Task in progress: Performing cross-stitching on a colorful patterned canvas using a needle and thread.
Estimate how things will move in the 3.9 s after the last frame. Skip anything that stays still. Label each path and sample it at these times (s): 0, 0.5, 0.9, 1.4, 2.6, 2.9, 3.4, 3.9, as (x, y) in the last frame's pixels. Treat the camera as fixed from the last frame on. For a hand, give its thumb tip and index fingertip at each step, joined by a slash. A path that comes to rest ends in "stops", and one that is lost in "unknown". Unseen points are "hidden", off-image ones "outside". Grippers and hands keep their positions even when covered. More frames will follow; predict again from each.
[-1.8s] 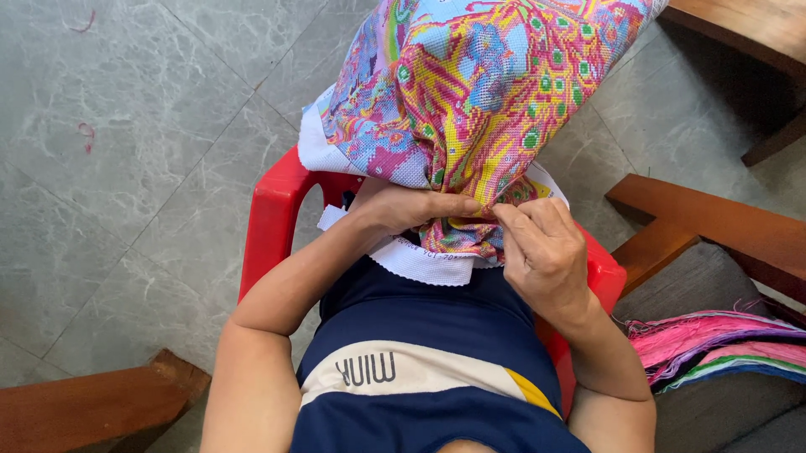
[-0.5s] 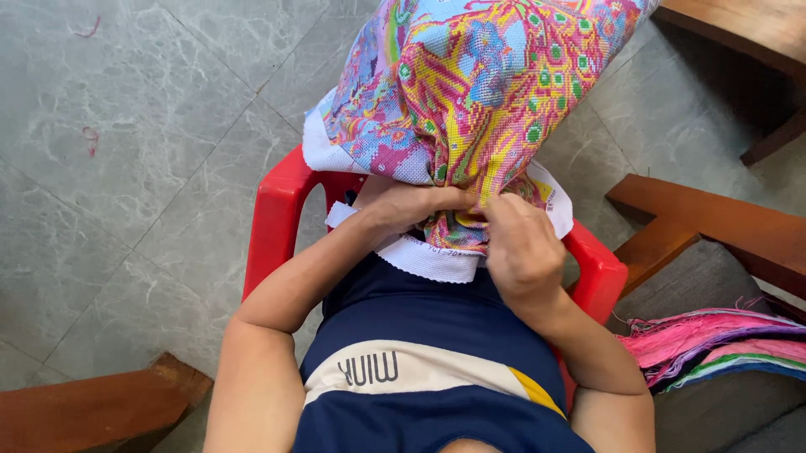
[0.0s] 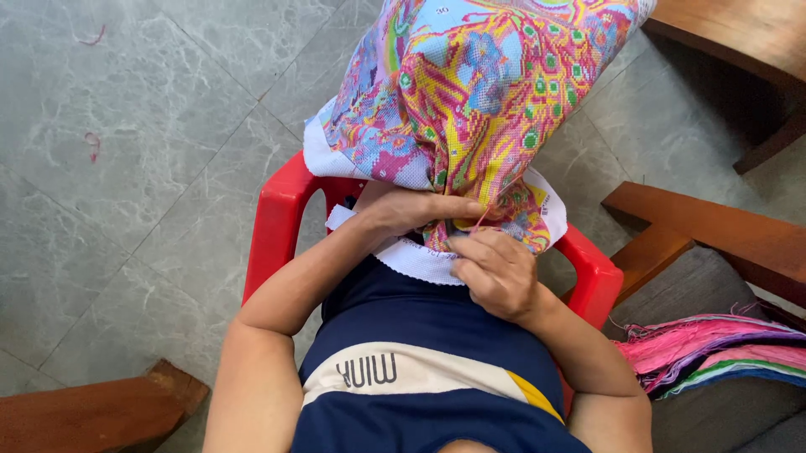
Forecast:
needle with pink thread: (476, 226) (474, 305) (487, 217) (487, 213) (489, 213) (488, 214) (491, 215) (498, 214)
left hand: (485, 215)/(495, 190) (473, 200)/(490, 181) (470, 194)/(490, 190) (473, 200)/(489, 187) (482, 209)/(497, 192) (483, 206)/(498, 189) (489, 211)/(499, 186) (494, 207)/(500, 185)
right hand: (448, 269)/(450, 265) (504, 370)/(479, 373) (503, 220)/(499, 213) (503, 216)/(496, 206) (506, 214)/(497, 207) (504, 214)/(496, 207) (502, 210)/(496, 209) (506, 203)/(505, 205)

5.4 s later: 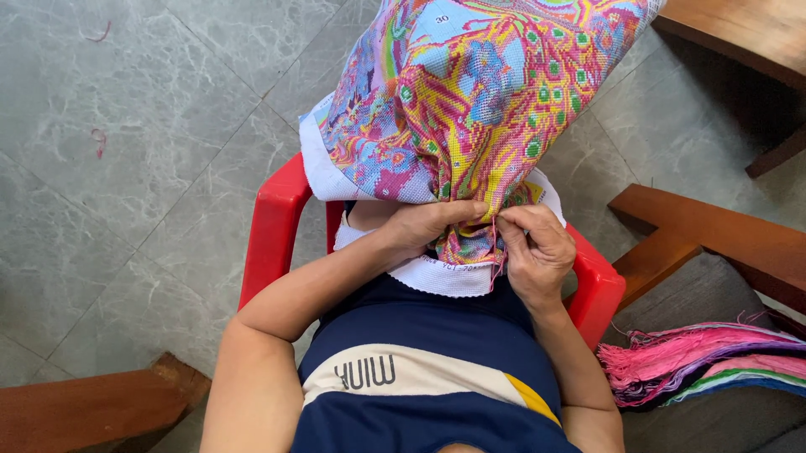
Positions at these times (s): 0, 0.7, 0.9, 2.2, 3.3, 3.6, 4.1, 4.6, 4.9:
needle with pink thread: (495, 224) (494, 223) (496, 221) (524, 207) (511, 188) (489, 195) stops
left hand: (489, 217)/(497, 193) (492, 214)/(498, 197) (501, 213)/(510, 199) (498, 208)/(513, 213) (477, 187)/(480, 174) (479, 196)/(489, 182) stops
right hand: (498, 215)/(499, 214) (499, 215)/(500, 213) (507, 215)/(507, 210) (537, 195)/(534, 203) (519, 179)/(517, 182) (499, 197)/(492, 192) (499, 198)/(491, 193) (499, 195)/(492, 195) (491, 191)/(488, 190)

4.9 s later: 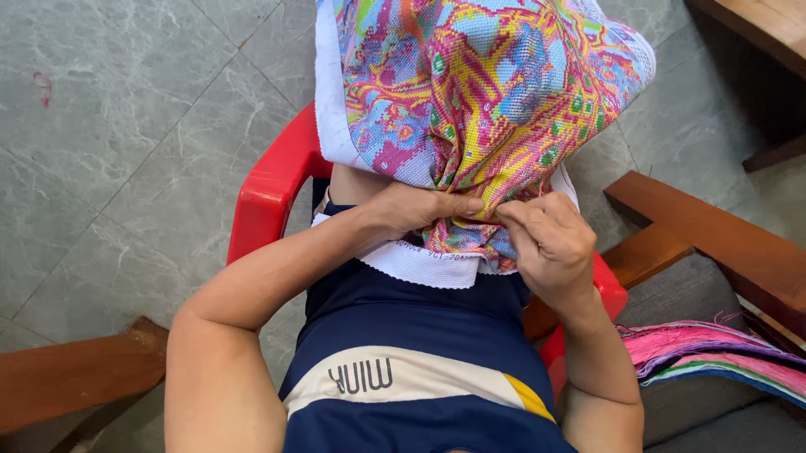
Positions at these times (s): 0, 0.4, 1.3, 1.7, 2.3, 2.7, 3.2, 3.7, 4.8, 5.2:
needle with pink thread: (495, 213) (493, 212) (503, 216) (484, 219) (466, 306) (497, 237) (495, 222) stops
left hand: (490, 204)/(499, 189) (494, 204)/(500, 179) (501, 225)/(510, 193) (478, 225)/(488, 199) (487, 200)/(494, 187) (490, 210)/(498, 180) stops
right hand: (502, 208)/(498, 207) (501, 210)/(497, 211) (517, 215)/(511, 213) (494, 209)/(493, 208) (509, 407)/(507, 398) (516, 242)/(508, 238) (507, 222)/(501, 216) (507, 223)/(501, 219) (499, 220)/(497, 219) (500, 216)/(498, 219)

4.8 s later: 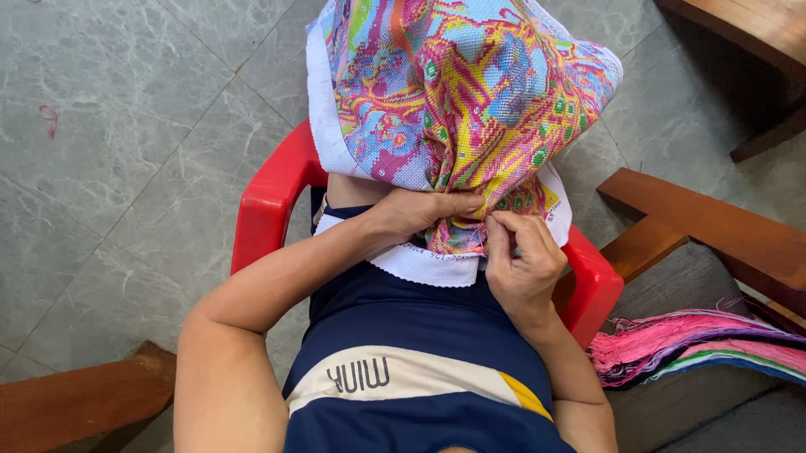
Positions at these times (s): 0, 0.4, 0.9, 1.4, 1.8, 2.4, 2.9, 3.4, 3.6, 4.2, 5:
needle with pink thread: (486, 218) (487, 215) (487, 212) (493, 213) (494, 216) (495, 216) (493, 215) (499, 219) (492, 213) (596, 189) (502, 221)
left hand: (489, 208)/(496, 183) (487, 209)/(492, 189) (489, 204)/(494, 176) (494, 209)/(502, 188) (495, 207)/(503, 186) (495, 205)/(503, 183) (489, 209)/(494, 186) (501, 223)/(502, 197) (501, 221)/(501, 192) (488, 207)/(485, 193) (497, 221)/(505, 193)
right hand: (494, 215)/(492, 214) (495, 211)/(493, 214) (491, 210)/(499, 208) (497, 212)/(507, 208) (500, 215)/(503, 216) (504, 219)/(501, 211) (501, 215)/(498, 211) (501, 213)/(510, 204) (498, 206)/(497, 206) (652, 153)/(661, 147) (514, 226)/(506, 221)

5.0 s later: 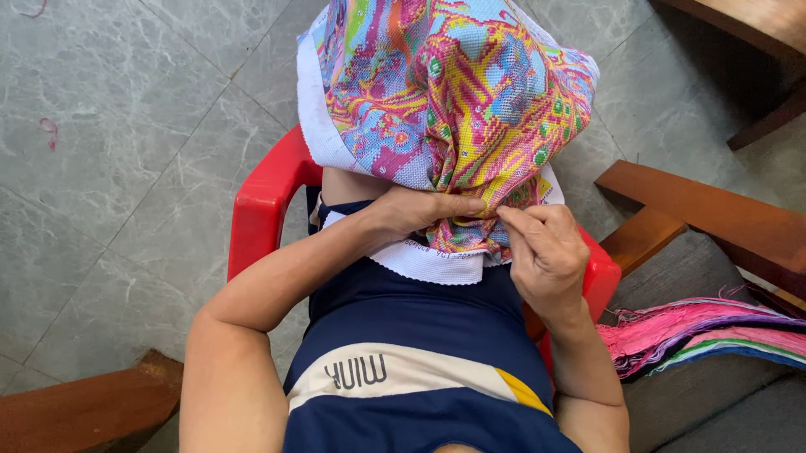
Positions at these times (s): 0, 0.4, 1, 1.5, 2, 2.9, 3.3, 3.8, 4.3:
colorful cross-stitch canvas: (446, 123) (445, 124) (444, 123) (444, 123) (445, 121) (460, 135) stops
needle with pink thread: (495, 211) (495, 211) (491, 211) (490, 212) (495, 219) (504, 234) stops
left hand: (491, 212)/(498, 184) (490, 212)/(497, 185) (493, 206)/(499, 183) (490, 205)/(499, 184) (501, 232)/(507, 199) (493, 231)/(507, 208) (496, 228)/(510, 202) (495, 217)/(512, 191) (496, 215)/(511, 193)
right hand: (508, 216)/(500, 211) (510, 215)/(500, 211) (502, 209)/(495, 206) (497, 207)/(494, 207) (501, 219)/(503, 217) (514, 227)/(511, 230) (517, 227)/(511, 227) stops

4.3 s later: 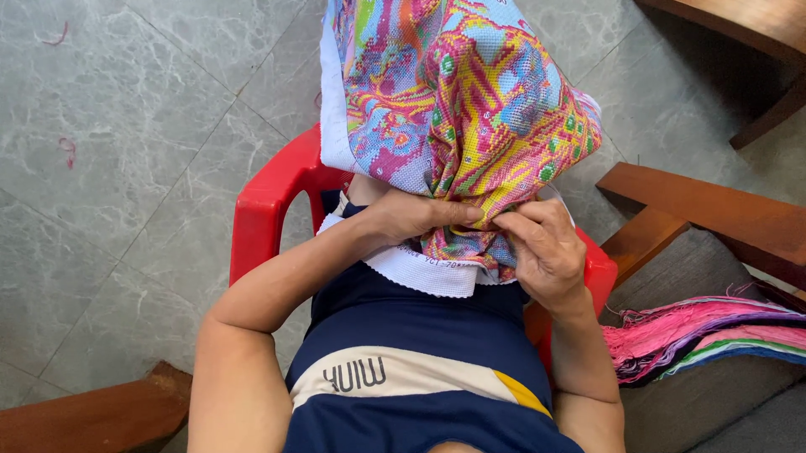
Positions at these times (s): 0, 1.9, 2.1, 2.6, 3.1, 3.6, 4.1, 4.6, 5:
colorful cross-stitch canvas: (451, 135) (457, 142) (457, 144) (461, 147) (461, 148) (471, 147) (472, 144) (463, 143) (458, 143)
needle with pink thread: (491, 223) (508, 319) (508, 266) (497, 238) (499, 240) (510, 242) (507, 237) (506, 239) (498, 229)
left hand: (483, 209)/(498, 189) (490, 219)/(497, 192) (490, 229)/(503, 198) (490, 231)/(506, 205) (492, 234)/(508, 207) (511, 228)/(521, 200) (510, 233)/(517, 200) (508, 246)/(518, 211) (499, 234)/(512, 209)
right hand: (507, 222)/(496, 219) (554, 420)/(523, 407) (538, 286)/(531, 282) (507, 241)/(503, 235) (511, 243)/(504, 236) (519, 240)/(515, 236) (515, 231)/(518, 233) (515, 236)/(520, 235) (507, 227)/(504, 227)

